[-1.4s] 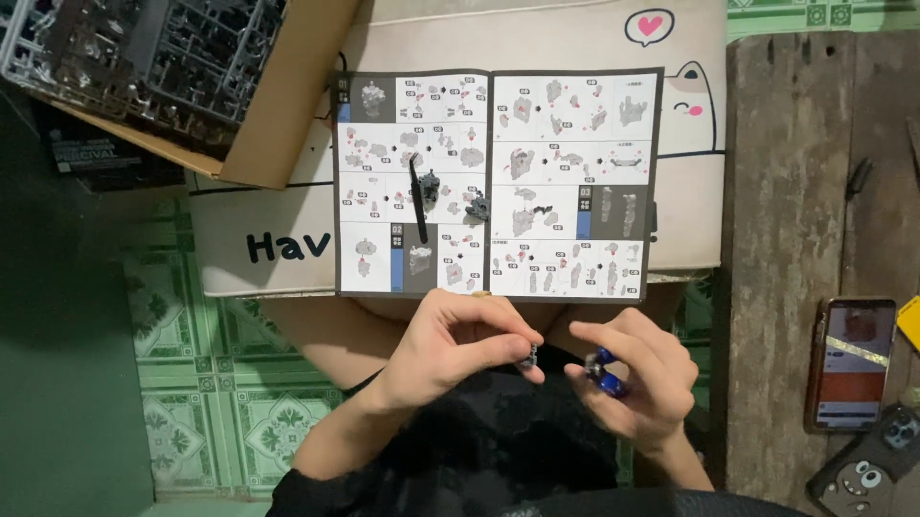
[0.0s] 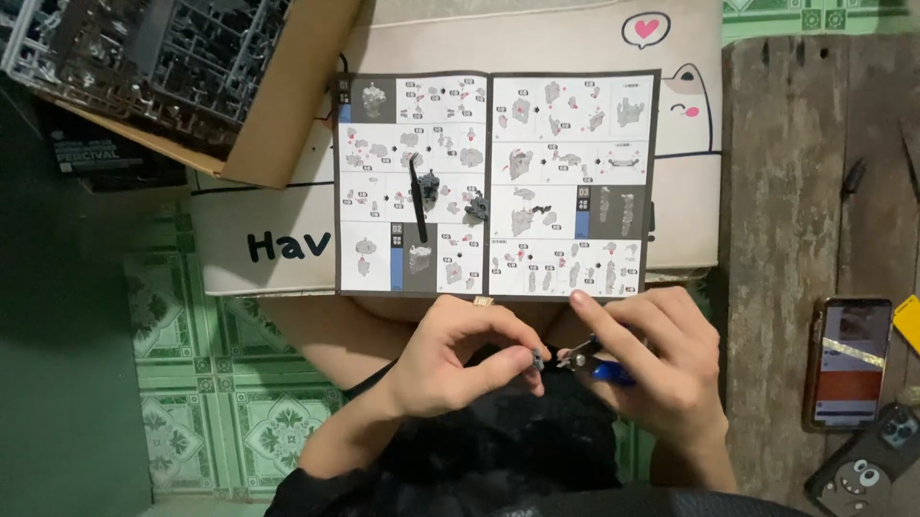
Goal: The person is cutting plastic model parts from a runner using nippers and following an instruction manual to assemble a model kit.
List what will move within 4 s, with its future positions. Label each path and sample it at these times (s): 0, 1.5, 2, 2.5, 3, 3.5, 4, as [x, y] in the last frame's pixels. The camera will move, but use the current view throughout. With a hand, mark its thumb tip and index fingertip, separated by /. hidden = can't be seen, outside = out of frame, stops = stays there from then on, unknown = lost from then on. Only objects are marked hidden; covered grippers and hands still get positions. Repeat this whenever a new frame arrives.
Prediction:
blue-handled nippers: [595, 363] [578, 372] stops
small grey model part: [538, 360] [540, 379] [542, 382] [538, 378] [537, 378] [538, 375] [540, 369]
left hand: [524, 361]/[540, 362] [529, 379]/[534, 381] [530, 382]/[533, 386] [528, 372]/[535, 378] [527, 376]/[533, 380] [528, 374]/[534, 378] [529, 364]/[536, 369]
right hand: [575, 349]/[578, 298] [549, 348]/[558, 311] [540, 347]/[550, 316] [550, 351]/[555, 314] [552, 344]/[560, 313] stops

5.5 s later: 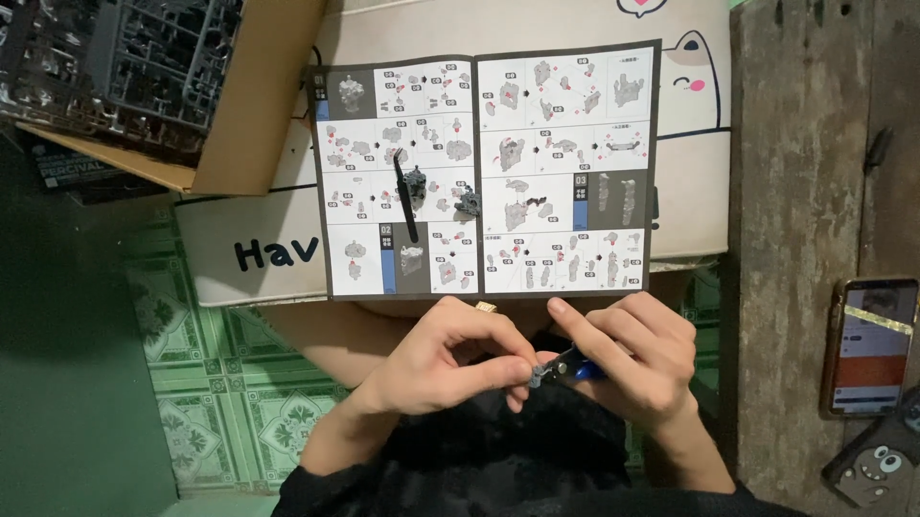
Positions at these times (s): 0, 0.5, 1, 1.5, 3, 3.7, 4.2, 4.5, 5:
blue-handled nippers: [575, 365] [584, 365] [603, 356] [585, 358] [638, 193] [612, 138] stops
small grey model part: [536, 376] [535, 371] [523, 342] [519, 337] [443, 300] [467, 281] [499, 250] [500, 250] [504, 258]
tiny dark model piece: [542, 200] [542, 200] [542, 200] [542, 200] [542, 200] [542, 200] [544, 214] [546, 222] [548, 236]
left hand: [526, 373]/[535, 374] [527, 367]/[536, 372] [512, 336]/[527, 323] [509, 328]/[522, 316] [441, 298]/[442, 290] [459, 291]/[462, 273] [489, 266]/[493, 250] [495, 264]/[495, 241] [498, 271]/[499, 249]
right hand: [540, 344]/[556, 305] [555, 348]/[550, 303] [562, 344]/[572, 292] [556, 348]/[561, 293] [631, 202]/[652, 147] [564, 207]/[558, 180] [547, 221]/[545, 201] [550, 219]/[541, 198] [563, 248]/[557, 236]

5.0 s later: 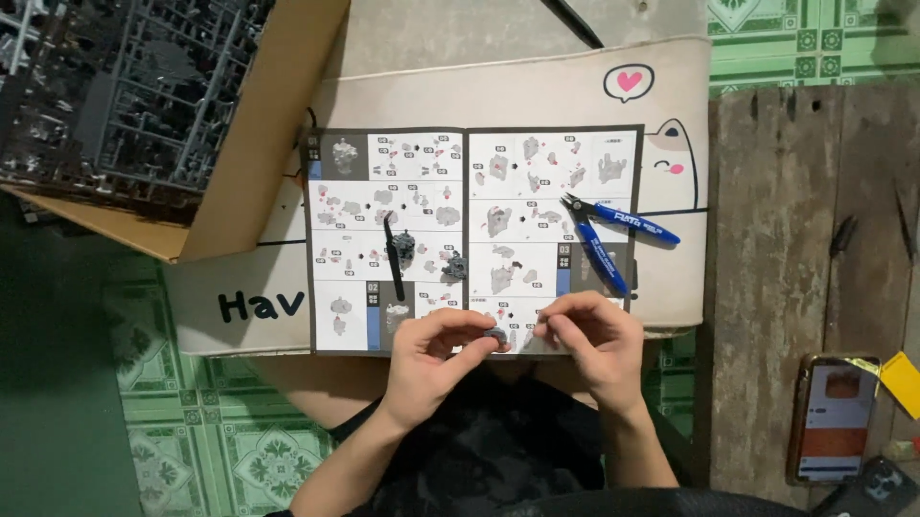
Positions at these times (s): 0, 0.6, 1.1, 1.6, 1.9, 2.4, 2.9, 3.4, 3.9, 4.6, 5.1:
blue-handled nippers: [602, 227] [602, 227] [602, 227] [601, 215] [594, 218] [603, 193] [601, 202] stops
small grey model part: [497, 336] [521, 348] [515, 320] [509, 286] [518, 287] [515, 286] [520, 286] [516, 261] [526, 272] [532, 272] [531, 299]
tiny dark model piece: [540, 317] [533, 348] [540, 313] hidden hidden hidden hidden hidden [566, 249] [569, 260] [565, 283]
left hand: [490, 349]/[492, 327] [512, 367]/[518, 338] [517, 333]/[517, 305] [514, 300]/[512, 271] [521, 300]/[522, 276] [515, 301]/[517, 275] [511, 296]/[522, 275] [508, 268]/[519, 247] [525, 284]/[524, 258] [526, 282]/[538, 269] [517, 311]/[527, 285]
right hand: [555, 323]/[550, 311] [548, 352]/[548, 343] [543, 325]/[545, 308] [601, 261]/[596, 255] [582, 247]/[571, 237] [619, 201]/[610, 188] [600, 254]/[588, 245] [581, 262]/[561, 254] [580, 256]/[563, 251] [574, 269]/[573, 257] [566, 299]/[583, 278]

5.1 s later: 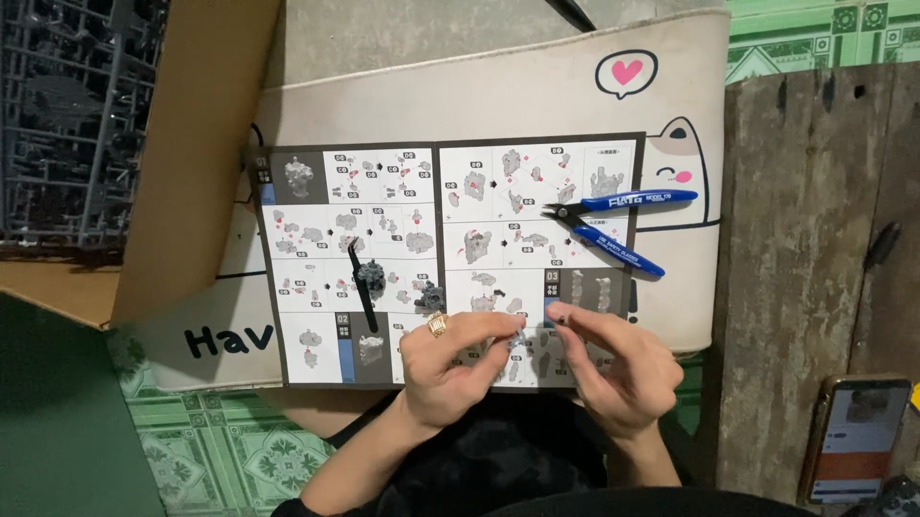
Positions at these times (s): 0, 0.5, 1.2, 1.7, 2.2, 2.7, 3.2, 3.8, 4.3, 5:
small grey model part: [517, 333] [529, 355] [520, 370] [534, 374] [532, 393] [526, 395] [524, 405] [519, 430] [528, 399] [460, 349]
tiny dark model piece: [555, 319] [542, 344] hidden hidden hidden hidden hidden hidden hidden hidden
left hand: [504, 343]/[512, 321] [518, 365]/[527, 342] [510, 350]/[528, 350] [506, 369]/[513, 369] [504, 394]/[505, 381] [504, 393]/[508, 378] [501, 406]/[510, 398] [502, 439]/[519, 413] [502, 400]/[519, 364] [468, 365]/[467, 333]
right hand: [558, 328]/[577, 309] [544, 365]/[565, 339] [530, 368]/[527, 345] [538, 383]/[540, 348] [544, 406]/[531, 379] [544, 397]/[540, 382] [539, 411]/[536, 391] [535, 433]/[530, 417] [543, 399]/[542, 383] [514, 285]/[508, 281]

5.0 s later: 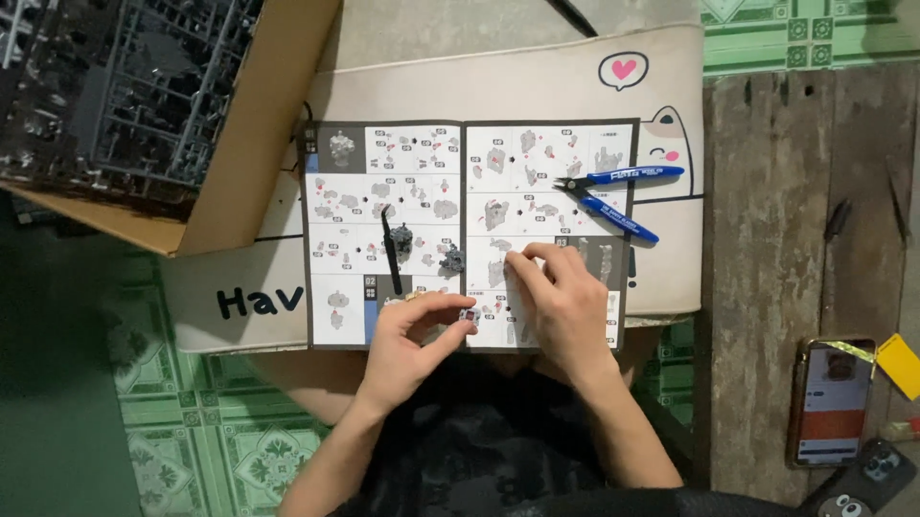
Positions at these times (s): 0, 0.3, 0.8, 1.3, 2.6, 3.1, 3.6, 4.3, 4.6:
small grey model part: [469, 316] [483, 312] [511, 344] [516, 349] [513, 347] [521, 366] [519, 403] [508, 438] [488, 460]
tiny dark model piece: [507, 256] [526, 275] [522, 343] [522, 349] hidden hidden hidden hidden hidden
left hand: [476, 331]/[475, 302] [487, 324]/[489, 298] [513, 355]/[512, 328] [516, 361]/[517, 337] [516, 362]/[513, 337] [531, 376]/[522, 347] [519, 418]/[512, 403] [503, 459]/[503, 437] [477, 479]/[483, 468]
right hand: [518, 258]/[513, 254] [532, 275]/[525, 278] [530, 352]/[529, 337] [525, 352]/[526, 340] [528, 358]/[528, 348] [530, 358]/[532, 358] [531, 396]/[529, 397] [522, 437]/[530, 437] [498, 459]/[508, 457]

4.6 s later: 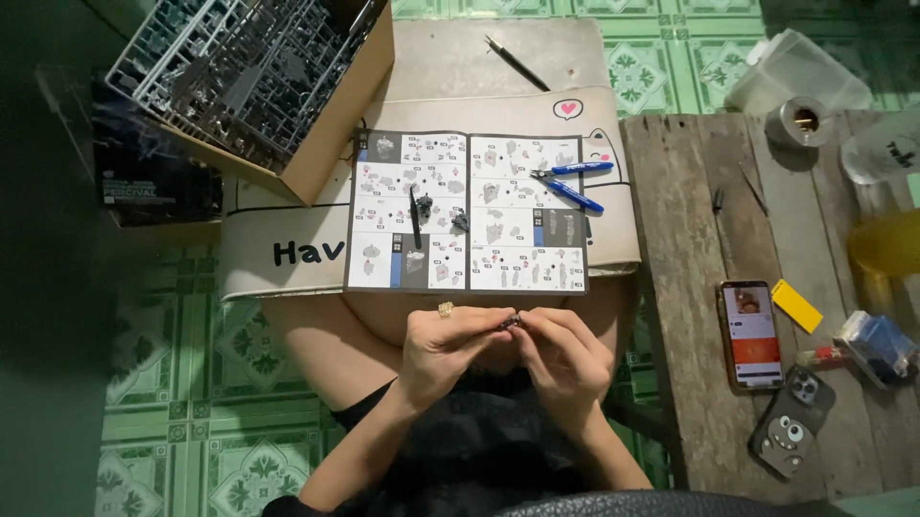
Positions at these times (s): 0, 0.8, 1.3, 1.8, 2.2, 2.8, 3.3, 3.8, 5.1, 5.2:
blue-handled nippers: [563, 181] [559, 186] [562, 148] [571, 152] stops
small grey model part: [510, 320] [502, 281] [500, 262] [509, 257] [515, 263] [517, 286] [514, 279] hidden [537, 317] [539, 316]
left hand: [503, 339]/[509, 316] [500, 281]/[503, 274] [493, 269]/[496, 253] [506, 265]/[503, 247] [513, 267]/[511, 254] [519, 290]/[515, 275] [508, 281]/[511, 272] [508, 276]/[512, 268] [534, 313]/[533, 309] [534, 313]/[535, 310]
right hand: [517, 330]/[526, 313] [563, 204]/[568, 167] [562, 179]/[586, 137] [512, 272]/[519, 250] [520, 265]/[521, 261] [519, 294]/[519, 284] [514, 285]/[516, 274] [515, 272]/[514, 269] [533, 330]/[550, 320] [533, 330]/[551, 320]

